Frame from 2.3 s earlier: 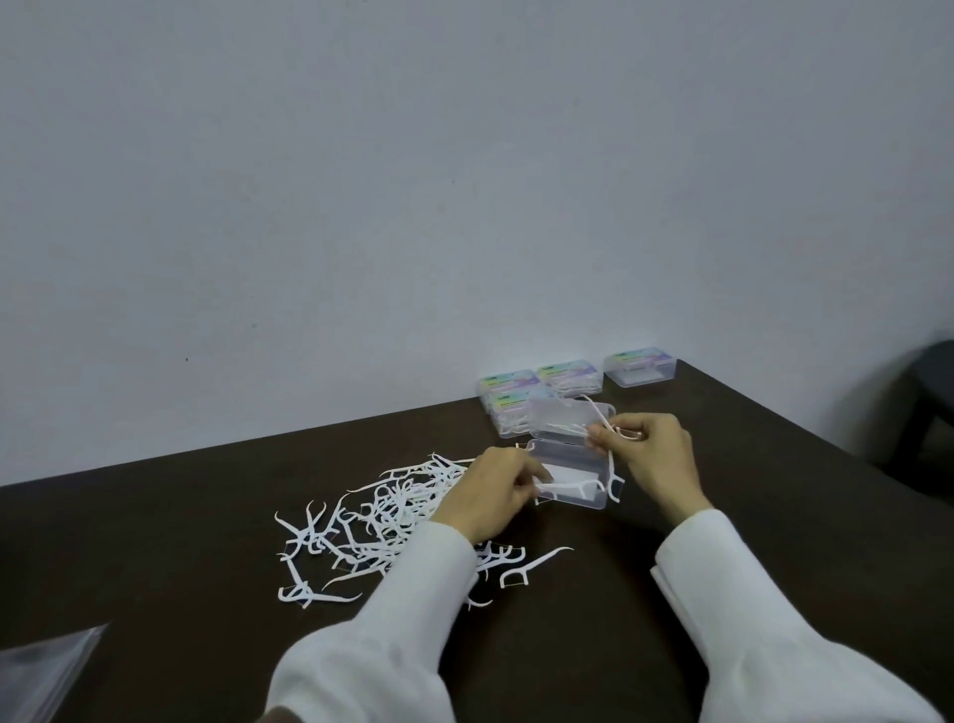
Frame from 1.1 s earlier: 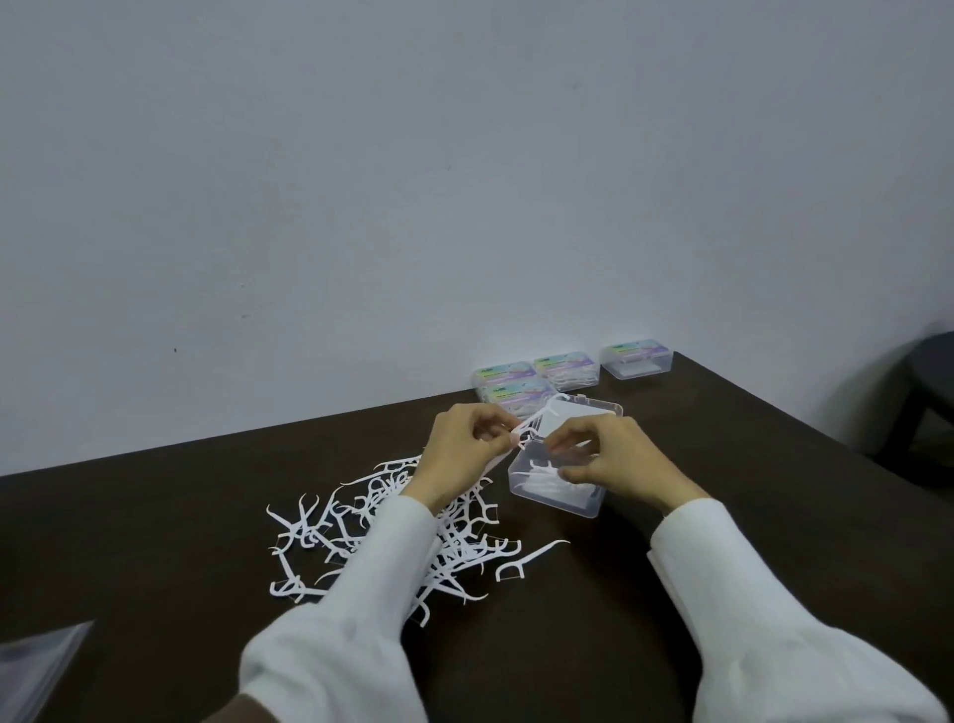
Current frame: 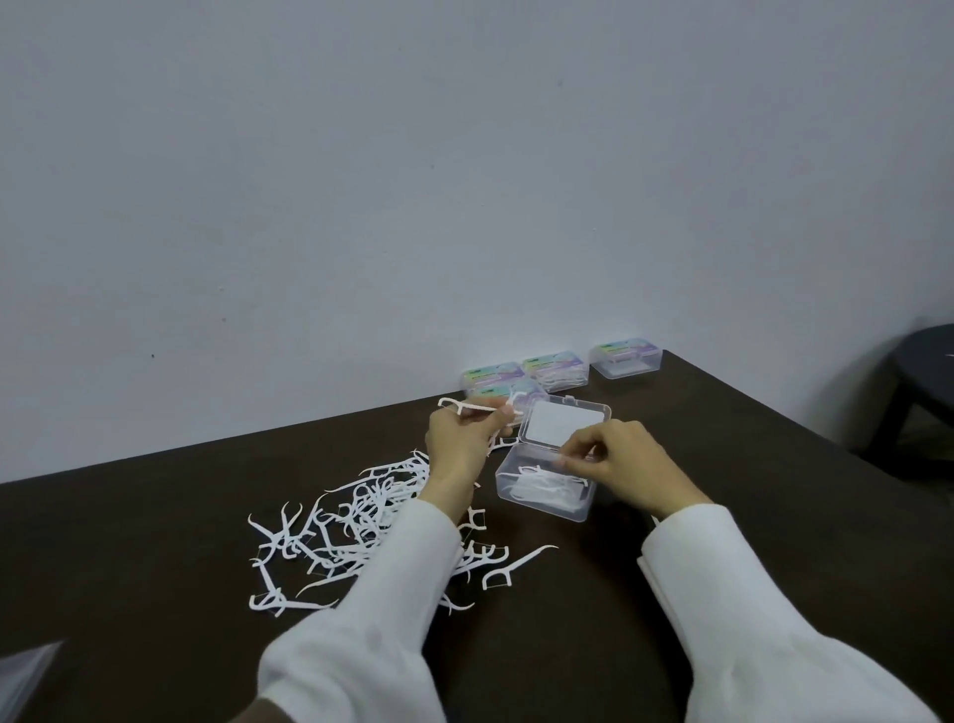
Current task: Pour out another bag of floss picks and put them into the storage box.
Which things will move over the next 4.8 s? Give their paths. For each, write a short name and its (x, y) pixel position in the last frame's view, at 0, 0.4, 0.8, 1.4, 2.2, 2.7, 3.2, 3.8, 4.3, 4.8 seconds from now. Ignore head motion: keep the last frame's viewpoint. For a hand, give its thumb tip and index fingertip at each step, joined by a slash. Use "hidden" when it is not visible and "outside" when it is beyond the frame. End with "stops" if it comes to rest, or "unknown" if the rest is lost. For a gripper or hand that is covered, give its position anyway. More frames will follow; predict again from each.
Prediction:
bunch of white floss picks: (484, 408) (547, 472) (558, 461) (541, 458) hidden hidden hidden hidden hidden hidden
single white floss pick: (654, 520) (654, 520) (659, 512) (642, 436) (549, 472) hidden hidden hidden hidden hidden
left hand: (511, 409)/(508, 404) (535, 443)/(530, 441) (539, 452)/(538, 446) (524, 425)/(518, 425) (472, 427)/(495, 414) (502, 426)/(511, 407) (507, 413)/(504, 395) (521, 448)/(526, 436) (396, 545)/(396, 486) (395, 582)/(390, 499)
right hand: (551, 460)/(555, 457) (612, 479)/(633, 476) (631, 490)/(638, 484) (621, 403)/(617, 397) (567, 456)/(565, 461) (526, 469)/(526, 462) (546, 442)/(546, 444) (570, 439)/(565, 437) (450, 542)/(423, 485) (433, 538)/(412, 495)

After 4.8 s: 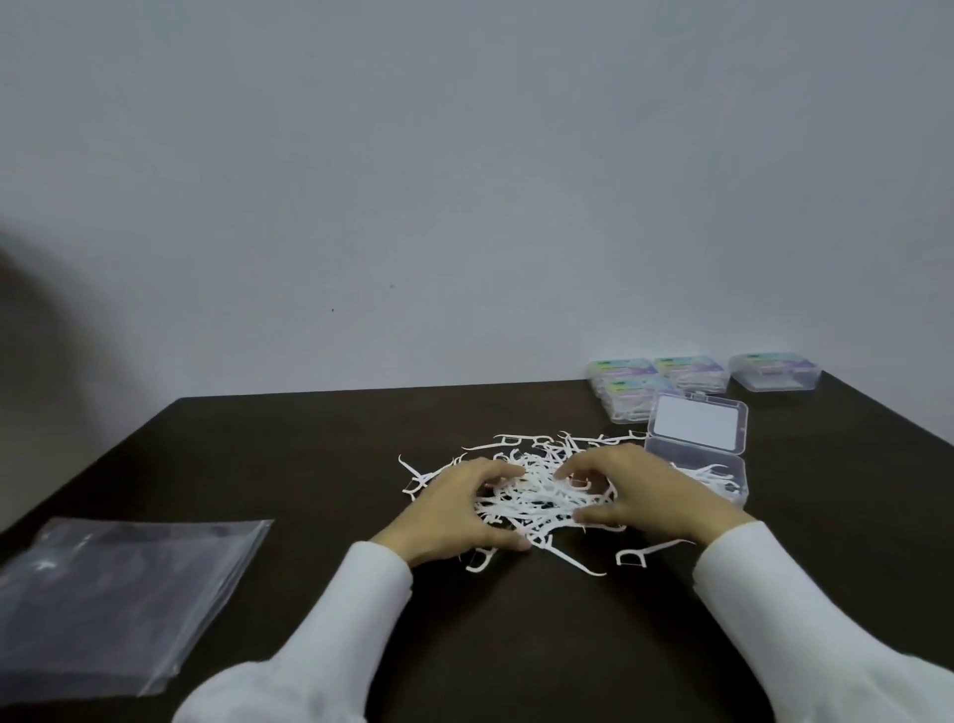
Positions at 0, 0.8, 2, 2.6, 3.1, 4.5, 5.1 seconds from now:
bunch of white floss picks: hidden (507, 482) (602, 393) (648, 367) (651, 359) (634, 393) (704, 442)
bunch of white floss picks: hidden (592, 460) (712, 441) (700, 472) hidden hidden hidden
single white floss pick: hidden hidden hidden hidden hidden (723, 422) (760, 397)
left hand: (531, 538)/(527, 465) (509, 482)/(517, 473) (597, 411)/(597, 386) (643, 381)/(638, 359) (648, 375)/(643, 351) (628, 405)/(622, 385) (710, 444)/(706, 421)
right hand: (566, 508)/(547, 466) (580, 470)/(579, 460) (706, 435)/(700, 419) (691, 438)/(688, 427) (663, 432)/(684, 412) (743, 407)/(734, 413) (787, 388)/(775, 387)

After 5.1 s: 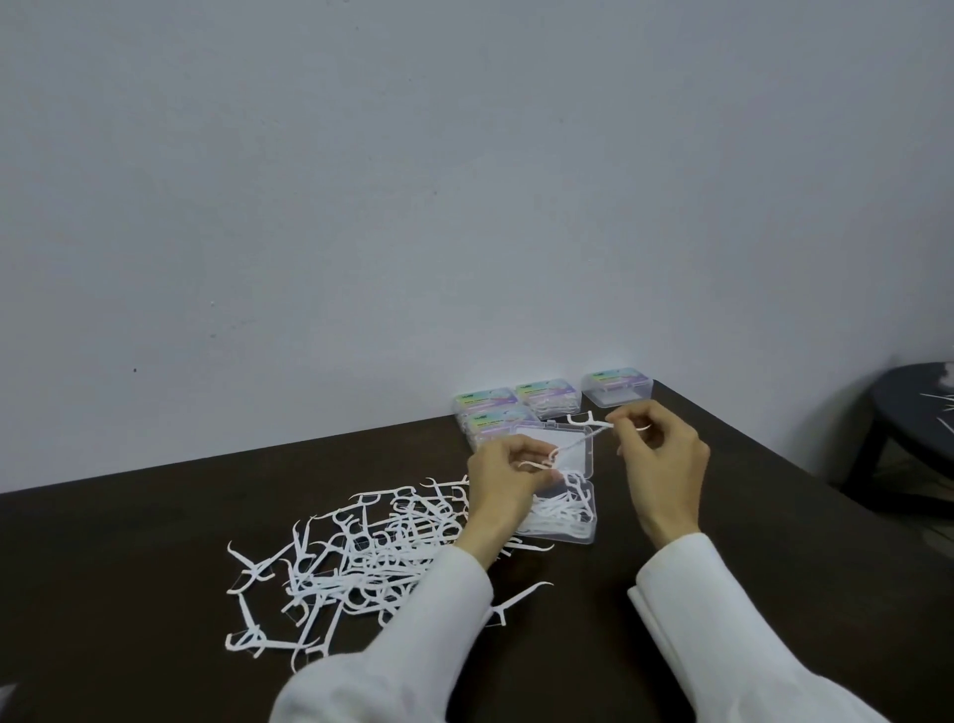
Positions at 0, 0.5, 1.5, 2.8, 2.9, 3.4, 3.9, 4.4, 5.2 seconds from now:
bunch of white floss picks: (555, 473) (547, 492) hidden hidden hidden hidden hidden hidden hidden
single white floss pick: (595, 423) (574, 429) (562, 473) hidden hidden hidden hidden hidden hidden
single white floss pick: hidden (688, 537) (688, 537) (688, 537) (665, 539) (630, 499) (564, 490) hidden hidden
left hand: (561, 473)/(555, 450) (522, 449)/(543, 433) (571, 488)/(546, 453) (552, 491)/(546, 465) (545, 492)/(542, 464) (548, 495)/(555, 489) (510, 491)/(535, 462) (480, 486)/(508, 466) (364, 574)/(368, 550)
right hand: (616, 412)/(606, 413) (601, 425)/(590, 425) (585, 462)/(584, 462) (650, 518)/(638, 503) (651, 523)/(644, 508) (627, 478)/(630, 489) (555, 486)/(555, 480) (497, 529)/(484, 494) (441, 552)/(445, 535)

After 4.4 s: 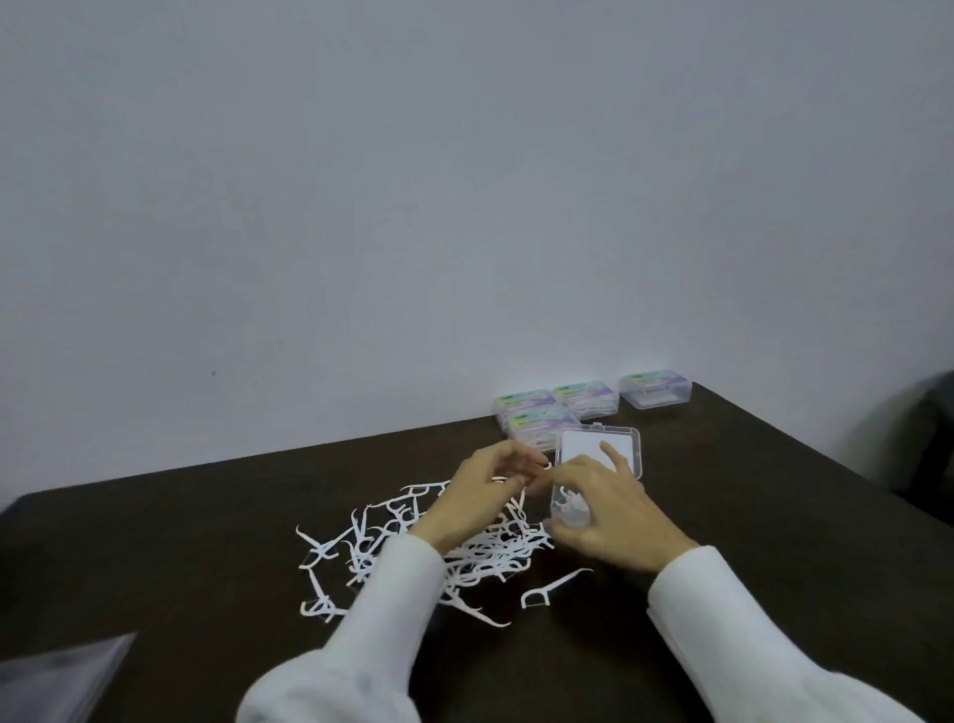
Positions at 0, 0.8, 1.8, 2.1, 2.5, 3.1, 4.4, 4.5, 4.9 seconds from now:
bunch of white floss picks: hidden (407, 552) (439, 497) (450, 497) (448, 497) (453, 502) (531, 403) (534, 398) (551, 392)
bunch of white floss picks: hidden (488, 522) (556, 457) (570, 476) (572, 482) (569, 487) (580, 484) (582, 477) (603, 496)
left hand: (520, 480)/(545, 461) (414, 557)/(417, 537) (432, 503)/(437, 487) (446, 502)/(449, 491) (443, 504)/(445, 491) (449, 508)/(451, 493) (525, 414)/(520, 397) (527, 409)/(523, 392) (546, 406)/(541, 391)
right hand: (537, 517)/(524, 487) (484, 540)/(487, 524) (562, 452)/(553, 440) (581, 463)/(574, 458) (585, 473)/(576, 462) (567, 473)/(570, 476) (568, 467)/(572, 465) (579, 457)/(576, 454) (602, 487)/(583, 468)

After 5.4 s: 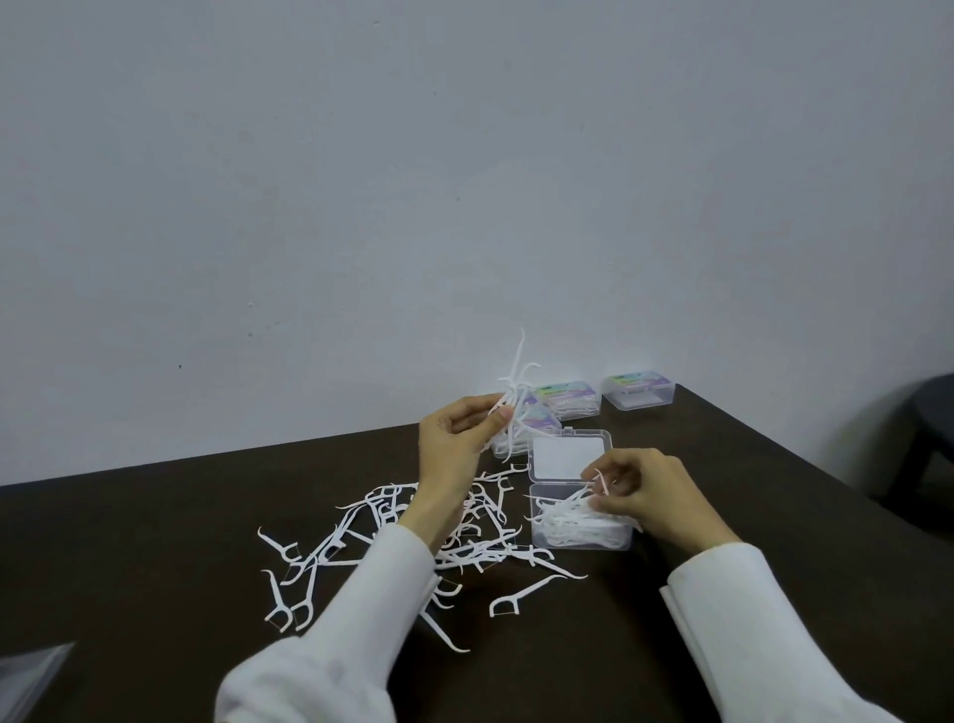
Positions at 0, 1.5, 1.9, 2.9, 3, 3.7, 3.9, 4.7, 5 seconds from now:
bunch of white floss picks: (516, 398) (569, 489) (578, 498) hidden hidden hidden hidden hidden hidden
left hand: (511, 408)/(507, 397) (550, 488)/(566, 450) (532, 480)/(551, 444) (571, 503)/(567, 467) (573, 499)/(562, 450) (538, 498)/(552, 477) (554, 495)/(556, 471) (572, 506)/(575, 486) (561, 491)/(572, 478)
right hand: (588, 505)/(582, 482) (655, 512)/(660, 523) (639, 475)/(631, 475) (596, 463)/(584, 454) (596, 462)/(584, 453) (599, 485)/(577, 463) (602, 488)/(581, 472) (602, 510)/(590, 496) (608, 508)/(605, 491)

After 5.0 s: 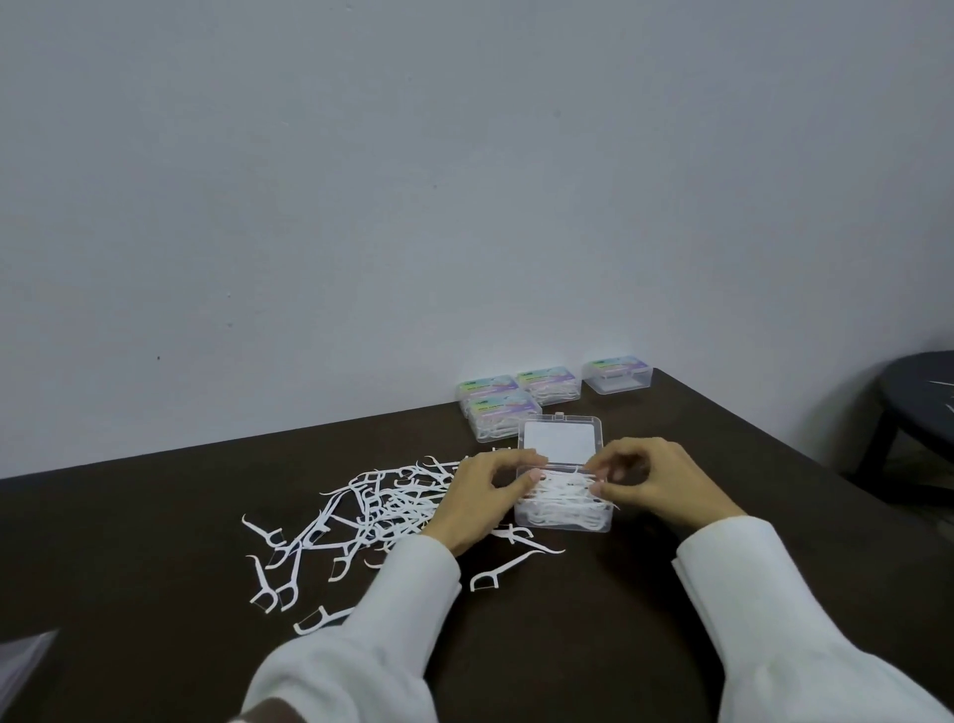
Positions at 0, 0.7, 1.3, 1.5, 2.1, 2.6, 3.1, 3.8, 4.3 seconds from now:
left hand: (540, 471)/(550, 458) (544, 483)/(545, 447) (534, 465)/(539, 463) (513, 475)/(535, 460) (524, 462)/(533, 454) (438, 498)/(458, 486) (356, 610)/(365, 507) (375, 559)/(371, 506) (364, 539)/(369, 511)
right hand: (584, 486)/(582, 469) (572, 480)/(569, 475) (599, 455)/(598, 455) (587, 465)/(581, 462) (575, 468)/(570, 468) (496, 555)/(479, 505) (431, 562)/(418, 486) (402, 531)/(400, 511) (414, 489)/(420, 493)

